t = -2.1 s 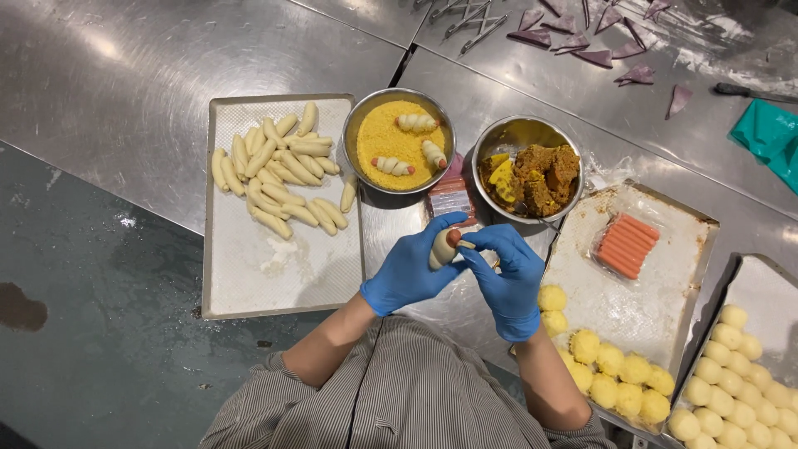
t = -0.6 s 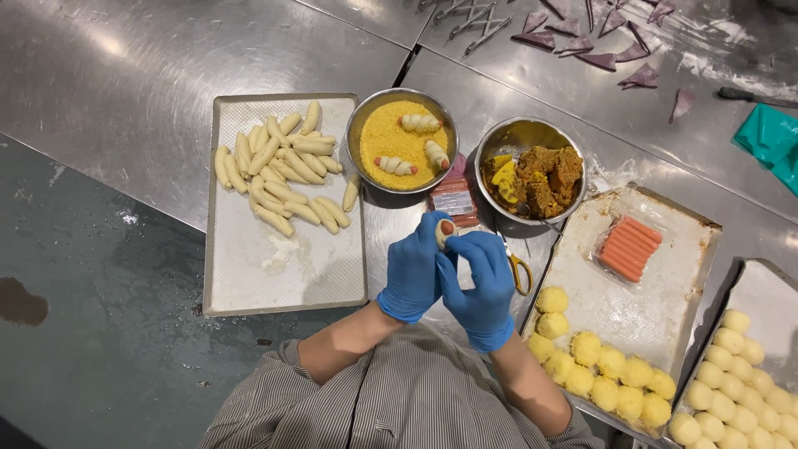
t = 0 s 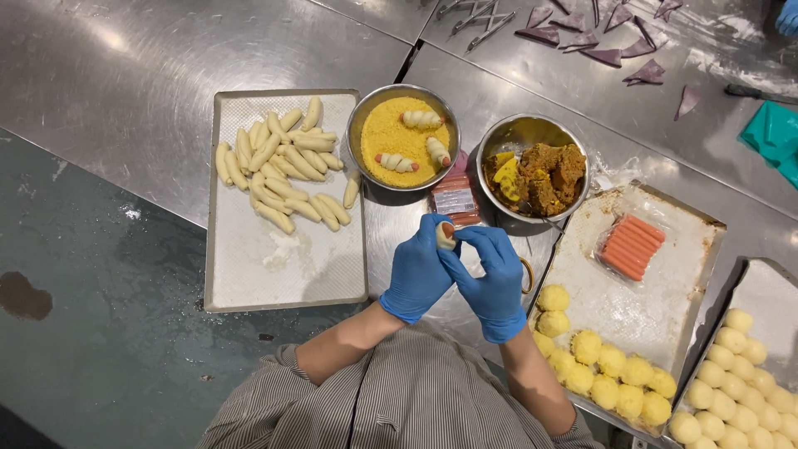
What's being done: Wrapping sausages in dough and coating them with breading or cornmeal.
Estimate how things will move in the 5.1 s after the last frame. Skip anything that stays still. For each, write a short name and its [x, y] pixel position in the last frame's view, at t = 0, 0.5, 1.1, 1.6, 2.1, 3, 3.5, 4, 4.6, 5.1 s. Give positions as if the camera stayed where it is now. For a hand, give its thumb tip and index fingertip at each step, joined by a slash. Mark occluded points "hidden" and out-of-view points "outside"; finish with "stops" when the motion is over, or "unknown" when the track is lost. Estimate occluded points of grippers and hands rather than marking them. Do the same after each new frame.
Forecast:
dough-wrapped sausage: [445, 236] [461, 260] [449, 263] [449, 263] [443, 242] [377, 113] stops
pale dough strip: hidden hidden hidden hidden hidden hidden [292, 172] [422, 249] [425, 258] [433, 271]
left hand: [459, 241]/[444, 223] [472, 258]/[483, 238] [440, 237]/[453, 264] [461, 249]/[465, 244] [437, 220]/[449, 240] [282, 164]/[279, 153] [298, 170]/[291, 165] [425, 250]/[427, 233] [404, 202]/[407, 233] [424, 226]/[414, 253]
right hand: [445, 251]/[458, 234] [474, 251]/[481, 245] [448, 253]/[446, 228] [471, 237]/[438, 246] [459, 215]/[436, 208] [476, 241]/[463, 220] [469, 249]/[457, 231] [412, 257]/[416, 233] [414, 263]/[424, 259] [432, 282]/[423, 273]

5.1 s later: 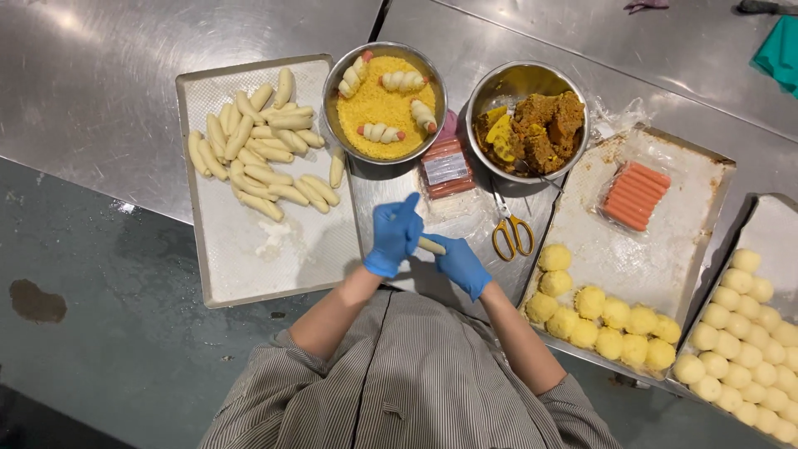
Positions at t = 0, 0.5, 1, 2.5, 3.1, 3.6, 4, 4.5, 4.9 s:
pale dough strip: [428, 244] [466, 242] [509, 237] [494, 215] [488, 221] [457, 215] [463, 250] [451, 213] [460, 237]
pink sausage: hidden hidden hidden [497, 202] [477, 217] [444, 182] [463, 249] [452, 205] [465, 230]
left hand: [412, 201]/[404, 230] [469, 200]/[483, 219] [469, 224]/[464, 199] [480, 214]/[493, 193] [479, 226]/[479, 211] [434, 174]/[438, 195] [453, 239]/[471, 246] [444, 202]/[449, 219] [453, 226]/[473, 236]
right hand: [430, 254]/[420, 245] [451, 255]/[459, 235] [506, 242]/[498, 242] [497, 214]/[498, 212] [491, 229]/[498, 198] [485, 255]/[458, 266] [476, 230]/[474, 249] [456, 248]/[447, 240] [438, 293]/[427, 297]

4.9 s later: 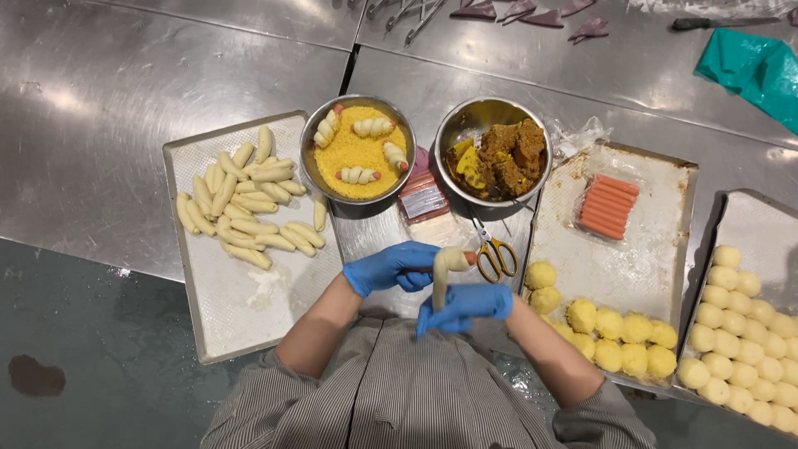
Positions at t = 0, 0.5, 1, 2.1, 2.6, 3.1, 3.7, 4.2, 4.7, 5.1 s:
pale dough strip: [444, 268] [424, 209] [454, 290] [463, 296] [439, 253] [443, 250] [438, 233] [438, 236] [438, 238] [440, 231]
pink sausage: [446, 262] [422, 202] [452, 289] [463, 296] [443, 259] [445, 246] [441, 230] [441, 233] [439, 233] [442, 226]
left hand: [434, 259]/[454, 267] [417, 227]/[419, 219] [432, 275]/[436, 285] [440, 283]/[445, 288] [465, 283]/[471, 235] [461, 266]/[469, 245] [458, 238]/[456, 226] [457, 248]/[458, 232] [456, 246]/[452, 235] [451, 239]/[443, 223]
right hand: [430, 326]/[420, 332] [435, 238]/[442, 214] [431, 282]/[418, 278] [448, 273]/[447, 288] [443, 242]/[437, 233] [450, 231]/[449, 217] [456, 238]/[457, 222] [455, 241]/[459, 226] [455, 242]/[456, 229] [445, 241]/[453, 227]

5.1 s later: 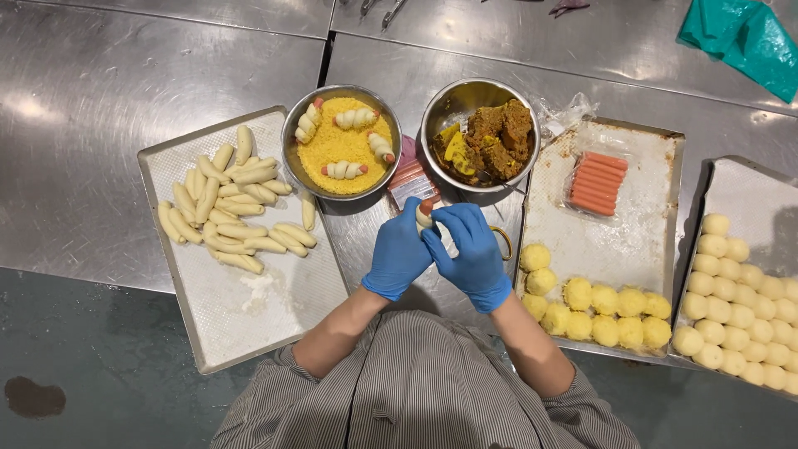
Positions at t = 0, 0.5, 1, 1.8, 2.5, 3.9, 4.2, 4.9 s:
pale dough strip: [424, 220] [423, 226] [415, 250] [363, 186] [324, 138] stops
pink sausage: [425, 215] [424, 221] [415, 250] [363, 186] [324, 138] stops
pale dough strip: [254, 175] [254, 175] [254, 175] [254, 175] [254, 175] [389, 257] [398, 255] [424, 268]
left hand: [434, 227]/[426, 211] [442, 232]/[430, 214] [407, 203]/[412, 239] [316, 170]/[336, 162] [256, 185]/[241, 172] [332, 185]/[341, 219] [415, 241]/[413, 262] [394, 205]/[391, 245]
right hand: [428, 230]/[435, 216] [424, 235]/[438, 218] [420, 222]/[409, 221] [451, 212]/[433, 184] [440, 229]/[441, 201] [399, 283]/[405, 276] [404, 279]/[403, 259] [422, 286]/[425, 269]

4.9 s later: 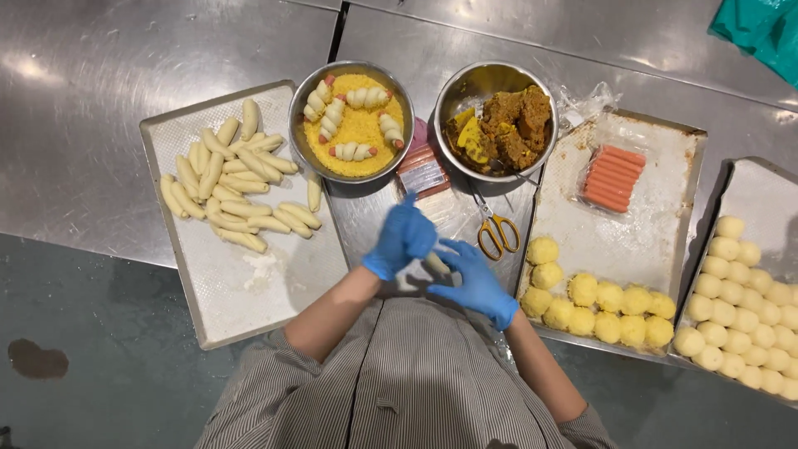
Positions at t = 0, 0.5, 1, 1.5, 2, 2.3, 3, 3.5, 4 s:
pale dough strip: [434, 261] [501, 244] [521, 251] [520, 245] [530, 250] [536, 247] [488, 234] [481, 230] [473, 224]
pink sausage: hidden hidden hidden hidden hidden [469, 242] [473, 208] [481, 223] [467, 219]
opened plastic sausage pack: [421, 175] [436, 177] [439, 196] [443, 206] [451, 217] [440, 201] stops
left hand: [406, 195]/[401, 235] [441, 164]/[435, 149] [438, 174]/[435, 161] [442, 199]/[444, 174] [443, 206]/[445, 181] [476, 246]/[474, 230] [474, 219]/[477, 189] [469, 233]/[482, 212] [468, 227]/[469, 202]
right hand: [430, 278]/[435, 261] [510, 250]/[497, 247] [529, 255]/[512, 246] [523, 242]/[514, 230] [542, 251]/[524, 240] [534, 245]/[531, 237] [483, 240]/[488, 226] [483, 234]/[485, 236] [484, 238]/[487, 233]

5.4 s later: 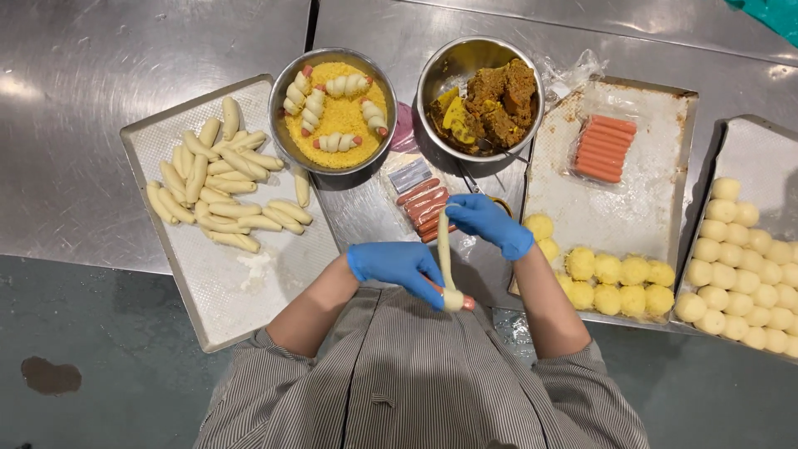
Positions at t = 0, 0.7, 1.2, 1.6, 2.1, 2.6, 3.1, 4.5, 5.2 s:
pale dough strip: [445, 256] [444, 269] [421, 209] [427, 230] [437, 201] [435, 269] [424, 259] [429, 238] [429, 233]
pink sausage: [449, 297] [448, 288] [421, 203] [422, 224] [440, 198] [429, 269] [436, 273] [434, 233] [431, 228]
left hand: [443, 293]/[445, 292] [434, 272]/[434, 285] [406, 204]/[409, 224] [424, 262]/[414, 263] [424, 226]/[428, 212] [426, 282]/[418, 276] [445, 286]/[442, 269] [452, 248]/[443, 224] [450, 243]/[458, 223]
right hand: [449, 211]/[446, 221] [440, 265]/[422, 261] [426, 245]/[420, 240] [419, 246]/[412, 225] [433, 228]/[429, 244] [427, 257]/[422, 256] [431, 252]/[429, 237] [447, 235]/[453, 223] [444, 237]/[448, 226]

